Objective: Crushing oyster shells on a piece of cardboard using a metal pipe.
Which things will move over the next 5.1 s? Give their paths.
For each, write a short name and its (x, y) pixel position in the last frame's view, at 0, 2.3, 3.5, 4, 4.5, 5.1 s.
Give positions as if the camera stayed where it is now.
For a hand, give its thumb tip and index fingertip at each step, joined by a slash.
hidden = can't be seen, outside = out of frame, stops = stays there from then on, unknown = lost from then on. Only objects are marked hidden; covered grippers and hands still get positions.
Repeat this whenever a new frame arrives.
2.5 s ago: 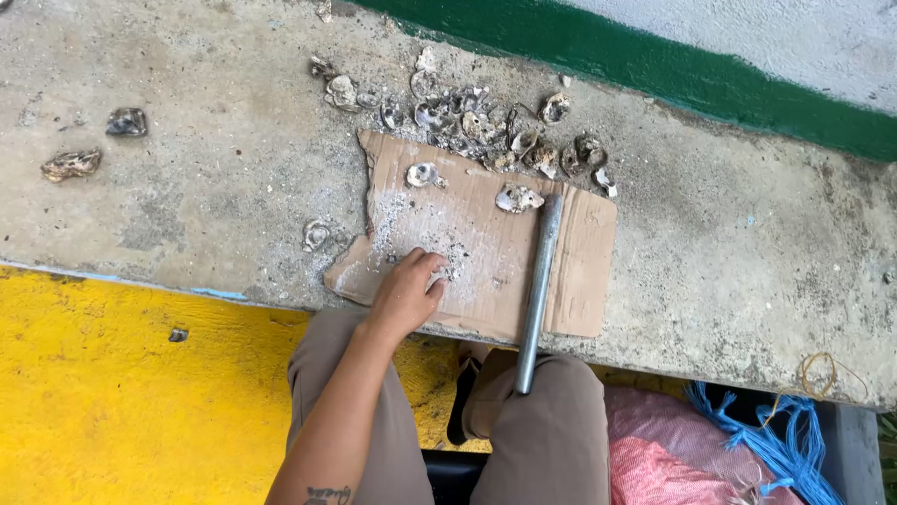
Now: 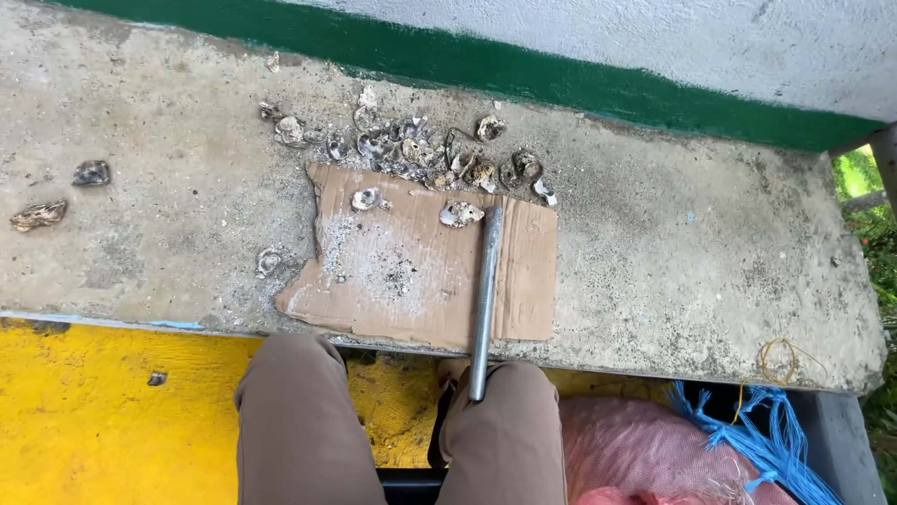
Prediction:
red woven sack: hidden hidden hidden (680, 500) (686, 477) (686, 477)
cluster of oyster shells on string: hidden hidden hidden hidden (599, 273) (511, 206)

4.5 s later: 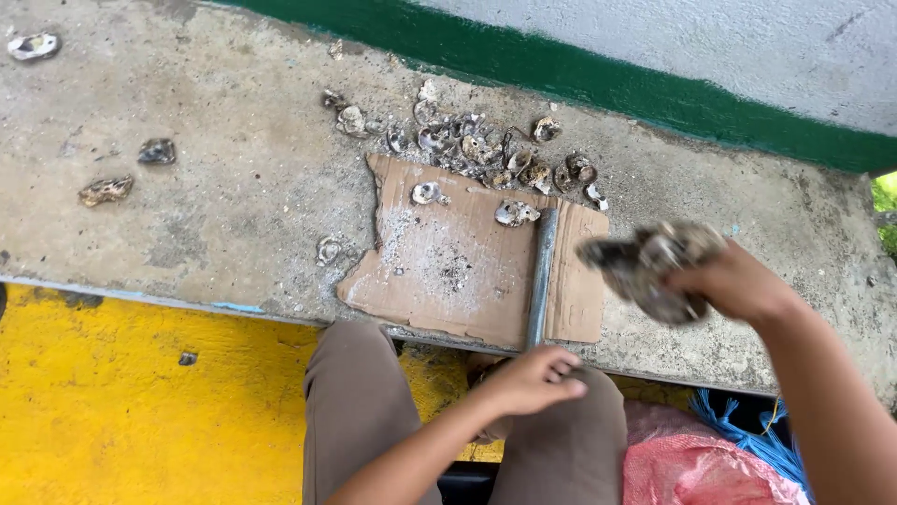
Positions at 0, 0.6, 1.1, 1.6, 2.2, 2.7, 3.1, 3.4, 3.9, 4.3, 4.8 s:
metal pipe with spike: (540, 297) (540, 297) (566, 275) (615, 302) (558, 339) (526, 346) (561, 334) (581, 338) (596, 332) (596, 327) (603, 328)
cluster of oyster shells on string: (656, 269) (561, 194) (573, 180) (586, 168) (576, 168) stops
large brown and cream oyster shell: hidden hidden hidden (511, 174) (453, 243) (463, 258) (457, 252) (439, 249) (190, 156) (189, 137) (189, 137)
white speckled oyster shell: (516, 213) (516, 213) (516, 213) (516, 213) (516, 213) (516, 213) (516, 213) (516, 213) (516, 213) (552, 242) (490, 230)
left hand: (586, 390)/(579, 364) (511, 305)/(509, 290) (520, 182)/(528, 159) (474, 187)/(471, 189) (450, 266)/(435, 223) (469, 282)/(452, 236) (449, 243)/(450, 241) (414, 229)/(423, 228) (189, 147)/(179, 143) (528, 264)/(502, 240) (442, 244)/(447, 216)
right hand: (638, 266)/(643, 217) (593, 206)/(592, 178) (524, 323)/(560, 278) (568, 312)/(561, 294) (513, 357)/(523, 328) (488, 360)/(497, 332) (517, 347)/(525, 326) (541, 341)/(546, 336) (546, 339)/(551, 333) (546, 339)/(552, 328) (540, 338)/(551, 321)

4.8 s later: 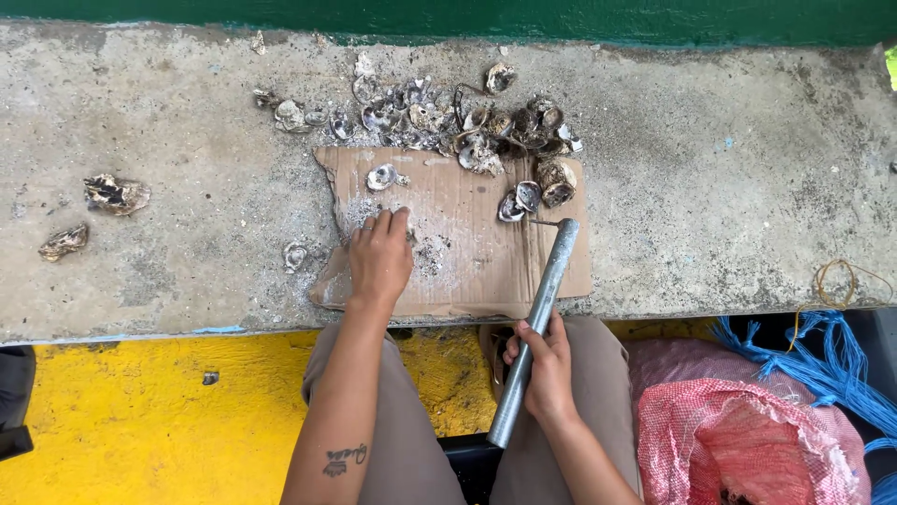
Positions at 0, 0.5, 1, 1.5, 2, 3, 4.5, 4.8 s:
metal pipe with spike: (535, 330) (487, 346) (478, 352) (477, 355) (487, 351) stops
white speckled oyster shell: (408, 238) (425, 253) (417, 254) (419, 253) (427, 253) stops
left hand: (408, 240)/(407, 211) (439, 270)/(431, 236) (428, 272)/(418, 236) (423, 274)/(416, 238) (430, 275)/(418, 238) (431, 274)/(424, 237) (447, 281)/(428, 235) (446, 280)/(428, 234)
right hand: (519, 323)/(531, 301) (473, 349)/(485, 312) (461, 361)/(474, 322) (462, 364)/(474, 326) (468, 358)/(481, 323) stops

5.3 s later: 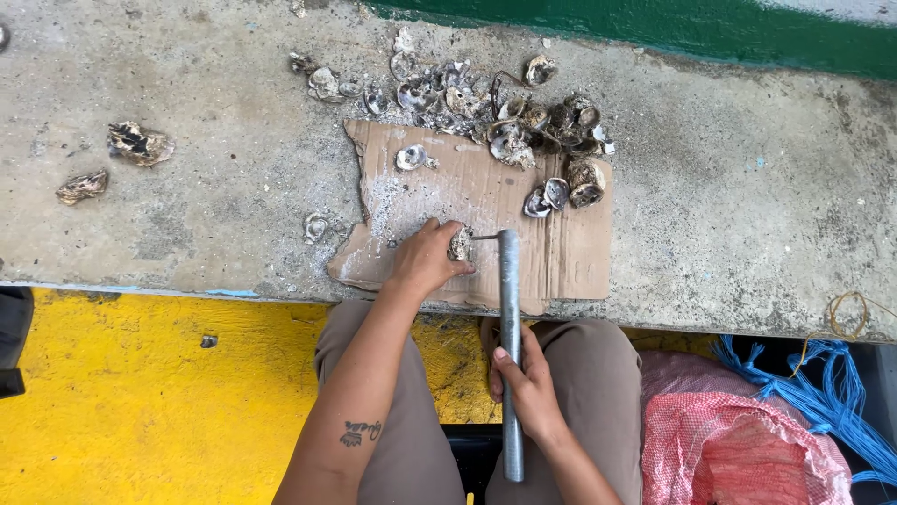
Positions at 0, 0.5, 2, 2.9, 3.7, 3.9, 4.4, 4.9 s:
metal pipe with spike: (512, 353) (517, 353) (546, 338) (493, 345) (502, 335) (495, 343) (502, 337) (505, 335)
white speckled oyster shell: (460, 244) (459, 239) (126, 174) stops
flat grey oyster shell: (537, 203) (537, 203) (467, 224) (442, 235) (446, 230) stops
left hand: (472, 272)/(456, 223) (471, 259)/(461, 221) (463, 223)/(459, 212) (444, 248)/(445, 220) stops
right hand: (493, 350)/(498, 321) (505, 350)/(505, 323) (540, 325)/(541, 321) (476, 346)/(489, 314) (483, 343)/(497, 310) (479, 345)/(493, 311) (486, 340)/(501, 306) (488, 339)/(498, 306)

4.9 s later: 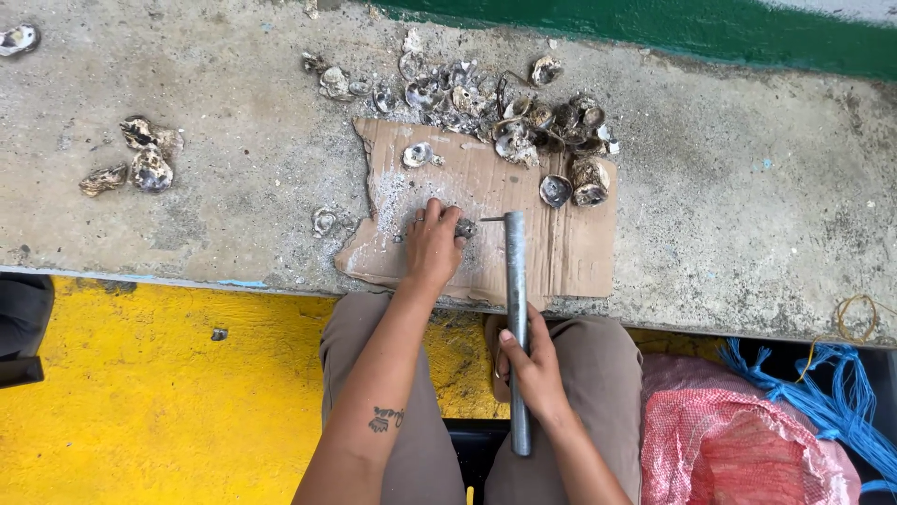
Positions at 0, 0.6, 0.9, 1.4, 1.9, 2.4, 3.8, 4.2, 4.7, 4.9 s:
flat grey oyster shell: (461, 227) (427, 221) (318, 189) (63, 114) stops
small round dark oyster shell: (555, 191) (555, 191) (555, 191) (555, 191) (553, 184) (450, 234) (458, 231) stops
left hand: (458, 242)/(458, 217) (426, 227)/(425, 220) (171, 147)/(174, 132) (375, 127)/(372, 105) (571, 210)/(576, 171) (459, 234)/(459, 225) (462, 248)/(459, 219) (457, 247)/(459, 222) (462, 249)/(458, 222) (465, 250)/(460, 222)

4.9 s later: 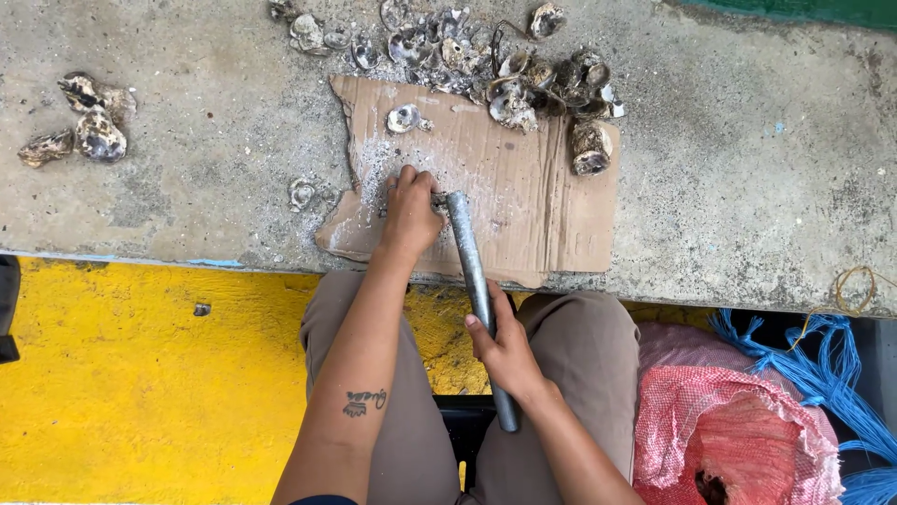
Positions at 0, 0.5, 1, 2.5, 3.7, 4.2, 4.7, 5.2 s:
metal pipe with spike: (482, 310) (498, 295) (502, 300) (496, 303) (483, 293) (484, 303) (487, 309) (483, 313)
jagged whitish oyster shell: (512, 104) (512, 104) (512, 104) (412, 187) (418, 189) (420, 176) (420, 205) (439, 196)
left hand: (442, 222)/(435, 192) (443, 225)/(432, 198) (180, 121)/(146, 86) (423, 193)/(420, 175) (426, 195)/(422, 179) (428, 187)/(419, 153) (424, 220)/(408, 189) (440, 223)/(434, 184)
right hand: (469, 318)/(485, 279) (479, 306)/(496, 270) (491, 291)/(502, 266) (492, 304)/(500, 267) (474, 300)/(495, 263) (467, 306)/(486, 271) (469, 305)/(481, 277) (466, 304)/(482, 278)

